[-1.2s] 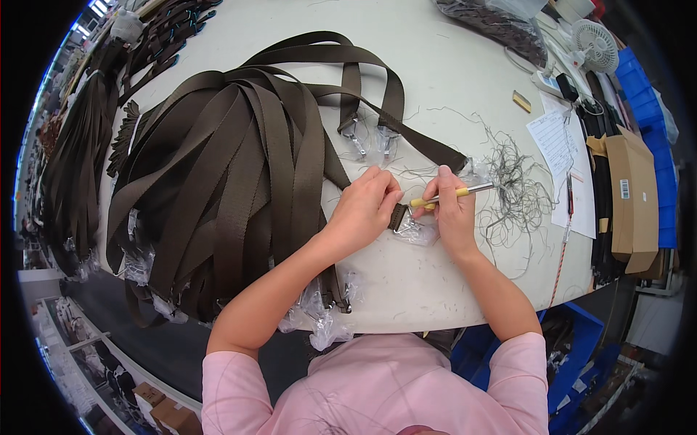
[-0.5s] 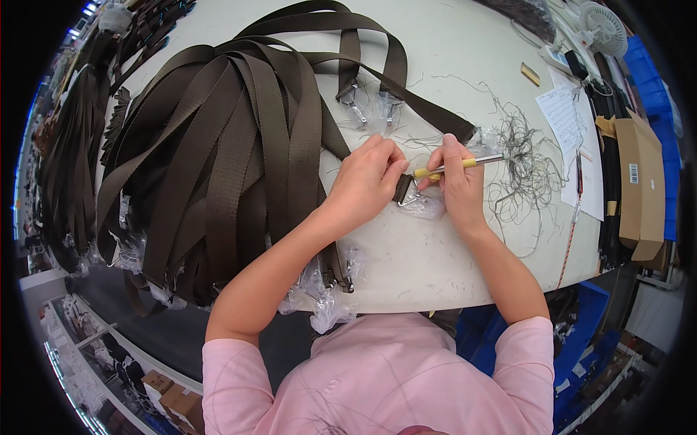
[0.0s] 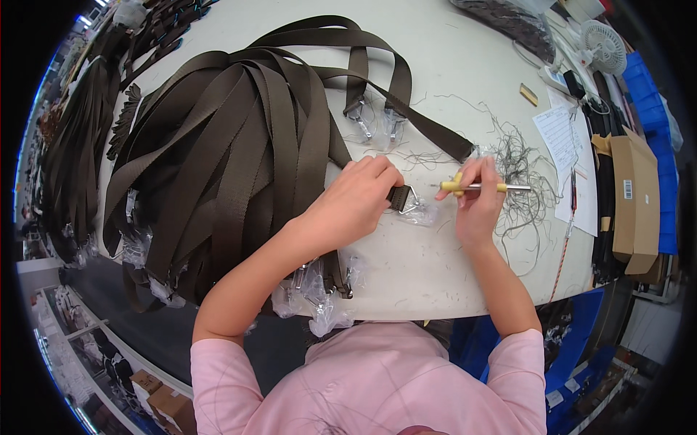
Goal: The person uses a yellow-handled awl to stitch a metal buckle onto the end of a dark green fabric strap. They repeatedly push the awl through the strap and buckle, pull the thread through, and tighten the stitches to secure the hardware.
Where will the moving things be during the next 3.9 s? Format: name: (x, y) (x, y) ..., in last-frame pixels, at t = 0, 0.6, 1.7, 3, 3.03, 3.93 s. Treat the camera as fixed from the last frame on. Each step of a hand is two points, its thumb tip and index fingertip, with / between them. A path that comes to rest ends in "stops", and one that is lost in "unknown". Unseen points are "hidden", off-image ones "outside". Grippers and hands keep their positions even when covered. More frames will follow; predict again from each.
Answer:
yellow-handled awl: (481, 187) (450, 190) (451, 189) (456, 199) (454, 199) (433, 220)
left hand: (386, 201)/(396, 184) (383, 203)/(389, 188) (383, 201)/(389, 187) (380, 201)/(375, 195) (384, 201)/(376, 195) (390, 189)/(384, 185)
right hand: (488, 158)/(463, 187) (440, 164)/(426, 194) (446, 161)/(431, 193) (444, 179)/(431, 178) (443, 180)/(429, 176) (411, 210)/(411, 203)

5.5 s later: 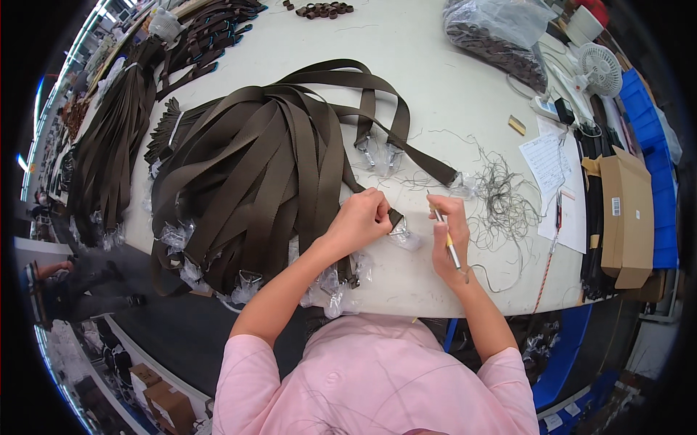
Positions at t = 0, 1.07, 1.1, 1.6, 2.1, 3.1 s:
yellow-handled awl: (445, 233) (443, 222) (443, 221) (444, 217) (440, 218) (435, 216)
right hand: (433, 218)/(428, 204) (439, 200)/(414, 216) (439, 198)/(414, 215) (443, 195)/(415, 212) (435, 194)/(410, 212) (425, 195)/(412, 213)

